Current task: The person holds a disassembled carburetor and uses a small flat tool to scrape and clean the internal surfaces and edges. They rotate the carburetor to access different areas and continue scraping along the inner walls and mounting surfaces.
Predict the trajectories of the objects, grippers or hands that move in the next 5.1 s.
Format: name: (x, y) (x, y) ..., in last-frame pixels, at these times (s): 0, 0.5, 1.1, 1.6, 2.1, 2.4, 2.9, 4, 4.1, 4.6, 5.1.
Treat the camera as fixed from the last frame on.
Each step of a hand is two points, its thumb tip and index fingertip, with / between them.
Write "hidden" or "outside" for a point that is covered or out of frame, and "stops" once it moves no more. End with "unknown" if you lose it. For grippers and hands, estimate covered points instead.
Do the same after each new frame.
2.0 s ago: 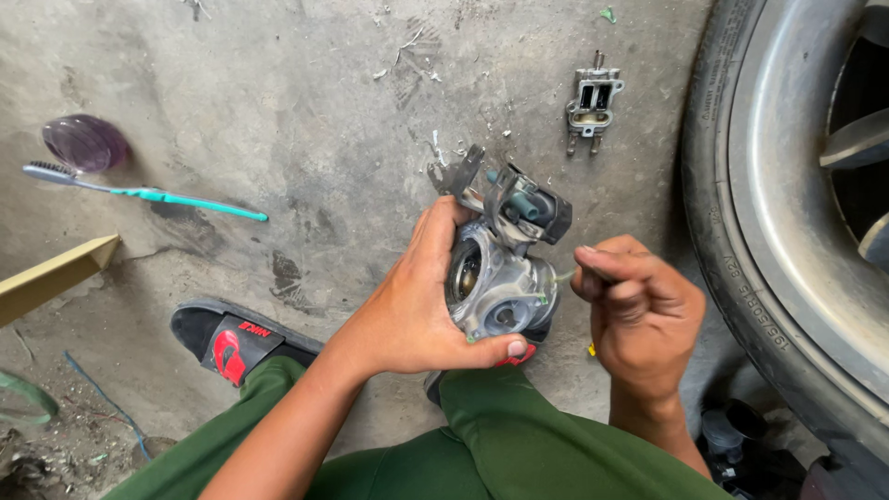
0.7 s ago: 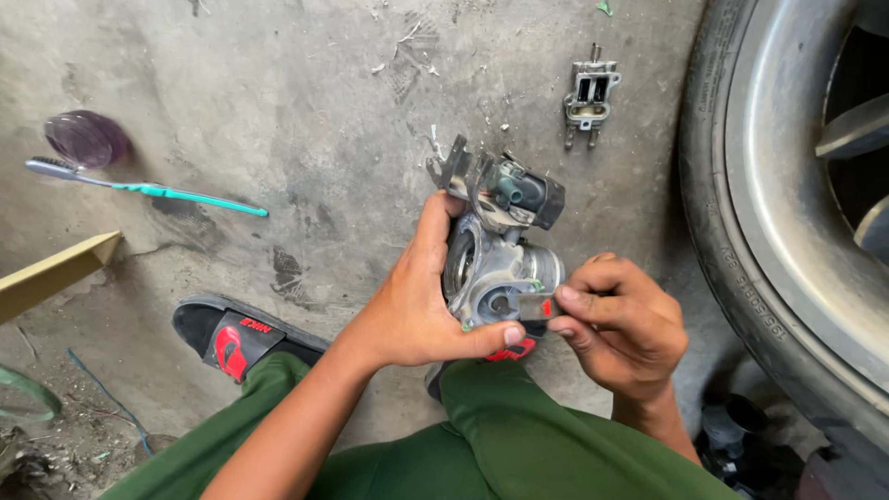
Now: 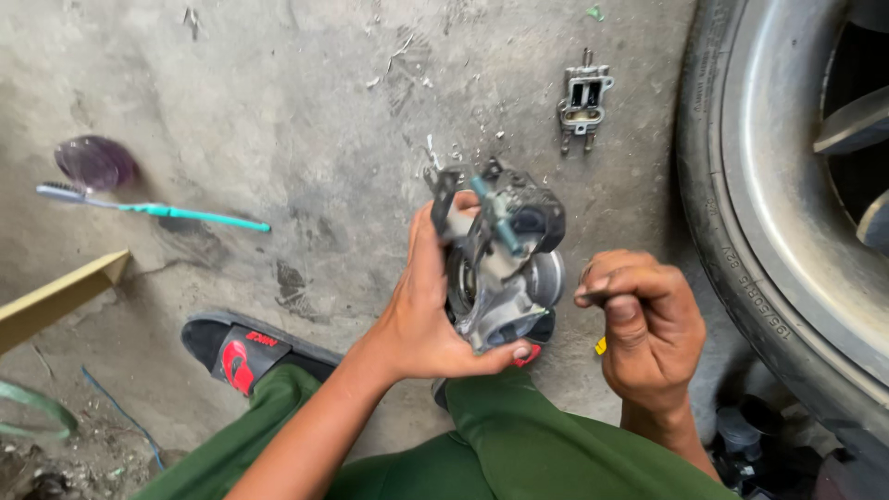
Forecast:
metal carburetor body: (503, 264) (493, 262) (492, 259) (486, 252) (475, 244) (480, 241) (487, 221) (459, 216) stops
small flat scraper blade: (594, 296) (545, 297) (548, 295) (549, 278) (589, 248) (577, 246) (562, 217) (513, 281) (508, 288) (508, 277) (504, 283)
left hand: (521, 348)/(461, 197) (521, 340)/(439, 211) (528, 335)/(448, 210) (529, 327)/(433, 197) (428, 283)/(471, 210) (471, 269)/(458, 193) (471, 236)/(441, 186) (434, 198)/(449, 197) (435, 193)/(443, 187) (436, 197)/(440, 183) (442, 199)/(442, 187)
right hand: (612, 297)/(607, 289) (546, 320)/(559, 283) (545, 314)/(561, 287) (545, 304)/(561, 270) (592, 275)/(595, 244) (579, 259)/(580, 238) (550, 231)/(563, 202) (526, 277)/(528, 272) (521, 277)/(524, 275) (517, 282)/(519, 277) (507, 290)/(510, 287)

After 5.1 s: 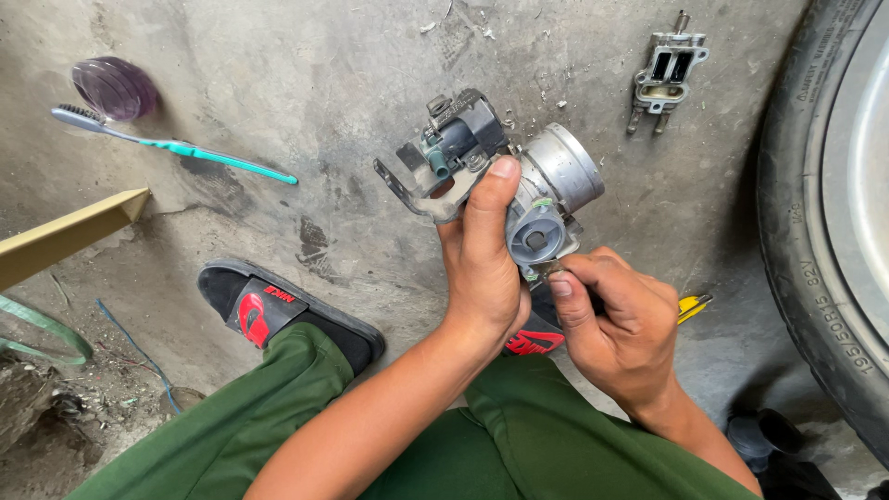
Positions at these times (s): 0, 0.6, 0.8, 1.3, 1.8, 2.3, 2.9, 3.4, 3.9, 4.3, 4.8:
metal carburetor body: (518, 187) (517, 186) (516, 185) (518, 185) (508, 185) (513, 177) (513, 173) (522, 175) (526, 168) (528, 169) (516, 173)
small flat scraper blade: (551, 268) (555, 264) (551, 262) (552, 265) (552, 264) (560, 253) (564, 255) (542, 261) (569, 253) (562, 257) (545, 257)
left hand: (499, 168)/(496, 154) (490, 169)/(494, 161) (489, 169)/(495, 161) (482, 164)/(505, 175) (459, 171)/(496, 186) (468, 164)/(501, 175) (468, 158)/(504, 175) (487, 160)/(502, 160) (490, 154)/(502, 146) (494, 155)/(496, 141) (482, 162)/(489, 157)
right hand: (553, 276)/(557, 273) (558, 269)/(558, 264) (556, 269)/(555, 266) (554, 275)/(549, 272) (555, 271)/(551, 271) (568, 262)/(553, 264) (570, 264)/(557, 264) (546, 271)/(546, 266) (576, 259)/(566, 254) (561, 260)/(561, 255) (558, 264)/(544, 263)

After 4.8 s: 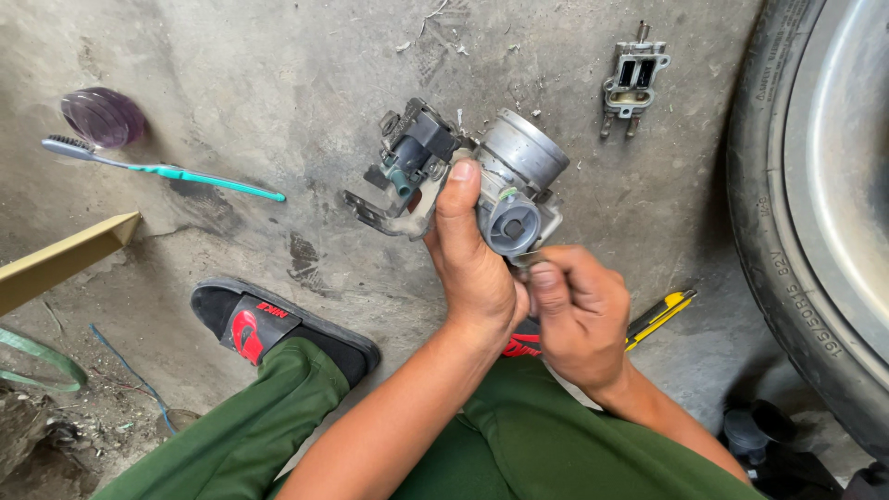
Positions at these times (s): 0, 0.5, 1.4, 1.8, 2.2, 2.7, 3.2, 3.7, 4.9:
metal carburetor body: (493, 181) (487, 202) (532, 248) (536, 253) (528, 251) (504, 195) (486, 106) (482, 67) (420, 415)
small flat scraper blade: (528, 260) (587, 227) (579, 280) (573, 286) (574, 281) (609, 213) (636, 129) hidden outside
left hand: (460, 171)/(467, 166) (456, 163)/(471, 158) (561, 333)/(484, 232) (572, 344)/(478, 234) (569, 347)/(482, 249) (555, 265)/(461, 189) (547, 212)/(424, 52) (512, 309)/outside outside/(493, 278)
right hand: (540, 265)/(527, 266) (566, 240)/(578, 213) (580, 299)/(607, 269) (569, 312)/(588, 285) (555, 313)/(580, 289) (562, 254)/(569, 240) (587, 173)/(590, 162) unknown

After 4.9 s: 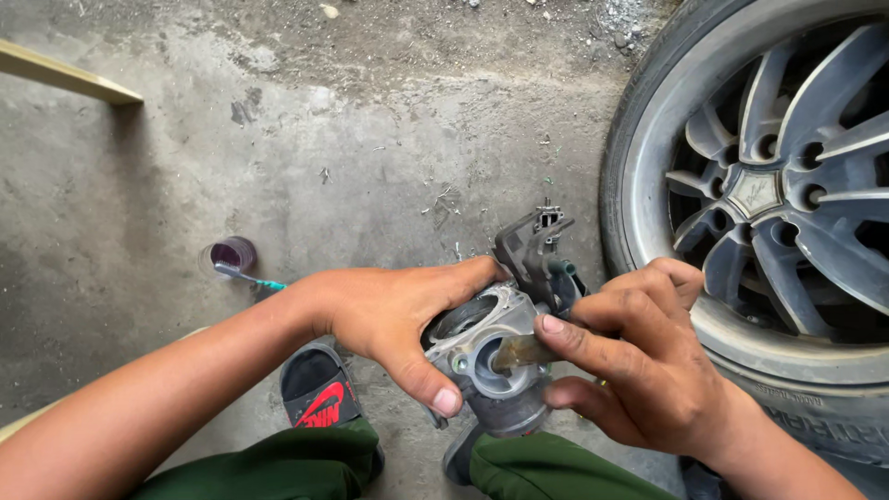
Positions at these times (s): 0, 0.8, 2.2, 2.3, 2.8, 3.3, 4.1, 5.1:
metal carburetor body: (503, 337) (504, 344) (512, 371) (513, 367) (522, 322) (520, 340) (524, 317) (516, 357)
small flat scraper blade: (525, 350) (631, 320) (555, 375) (554, 373) (565, 349) (561, 340) (563, 338) (560, 355)
left hand: (448, 418)/(513, 298) (448, 418)/(502, 310) (458, 437)/(505, 345) (462, 430)/(502, 343) (485, 397)/(518, 277) (473, 416)/(517, 308) (487, 390)/(519, 289) (468, 408)/(525, 337)
right hand: (545, 395)/(546, 326) (626, 310)/(640, 300) (548, 412)/(552, 368) (545, 405)/(553, 363) (555, 364)/(565, 341) (551, 377)/(562, 330) (553, 362)/(565, 326) (547, 377)/(560, 347)

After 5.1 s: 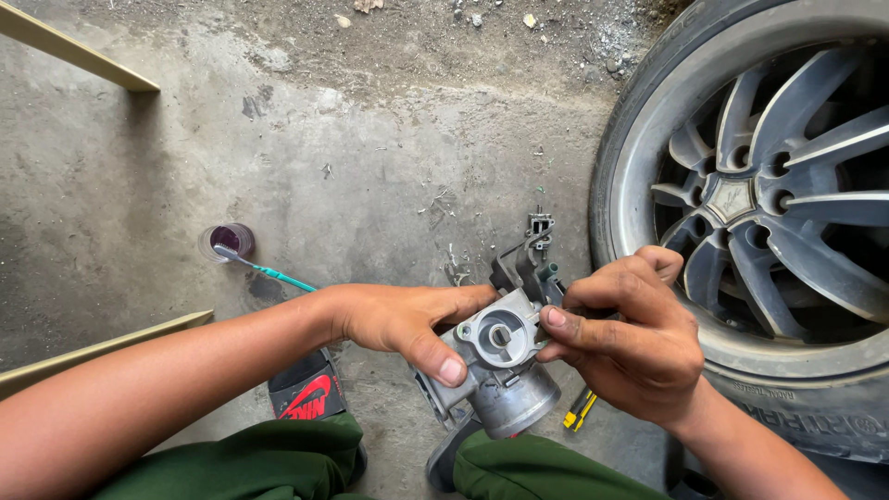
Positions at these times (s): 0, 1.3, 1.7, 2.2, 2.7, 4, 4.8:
metal carburetor body: (503, 340) (502, 332) (504, 337) (502, 332) (508, 321) stops
left hand: (453, 377)/(513, 328) (456, 373)/(515, 311) (453, 380)/(514, 323) (458, 376)/(516, 315) (467, 373)/(514, 299) (461, 381)/(512, 292) (465, 383)/(518, 290)
right hand: (531, 352)/(543, 318) (534, 346)/(553, 312) (531, 349)/(543, 314) (532, 342)/(549, 312) (536, 335)/(555, 308) (529, 338)/(545, 311) (534, 331)/(550, 306)

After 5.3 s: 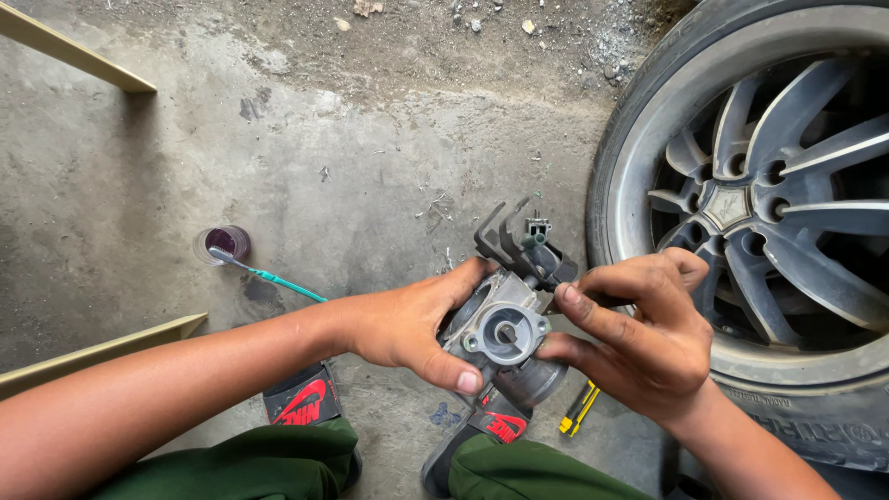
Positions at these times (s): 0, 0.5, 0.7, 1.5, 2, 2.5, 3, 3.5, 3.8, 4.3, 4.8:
metal carburetor body: (510, 314) (507, 330) (508, 327) (505, 325) (503, 323) (498, 300) (507, 323) (508, 327) (498, 301) (501, 312) (506, 323)
small flat scraper blade: (556, 304) (549, 332) (546, 325) (549, 331) (541, 325) (559, 313) (547, 325) (549, 329) (539, 317) (546, 315) (543, 331)
left hand: (469, 386)/(517, 271) (465, 398)/(509, 303) (467, 394)/(507, 302) (466, 391)/(507, 289) (463, 392)/(502, 294) (471, 372)/(497, 263) (467, 400)/(515, 276) (467, 402)/(516, 283) (471, 380)/(494, 246) (470, 394)/(508, 252) (472, 402)/(512, 265)
right hand: (538, 352)/(563, 297) (536, 351)/(553, 316) (533, 347)/(549, 312) (535, 338)/(548, 320) (528, 341)/(544, 311) (532, 345)/(565, 301) (536, 345)/(551, 311) (539, 338)/(554, 318) (532, 329)/(543, 306) (533, 341)/(551, 302) (536, 336)/(545, 318)

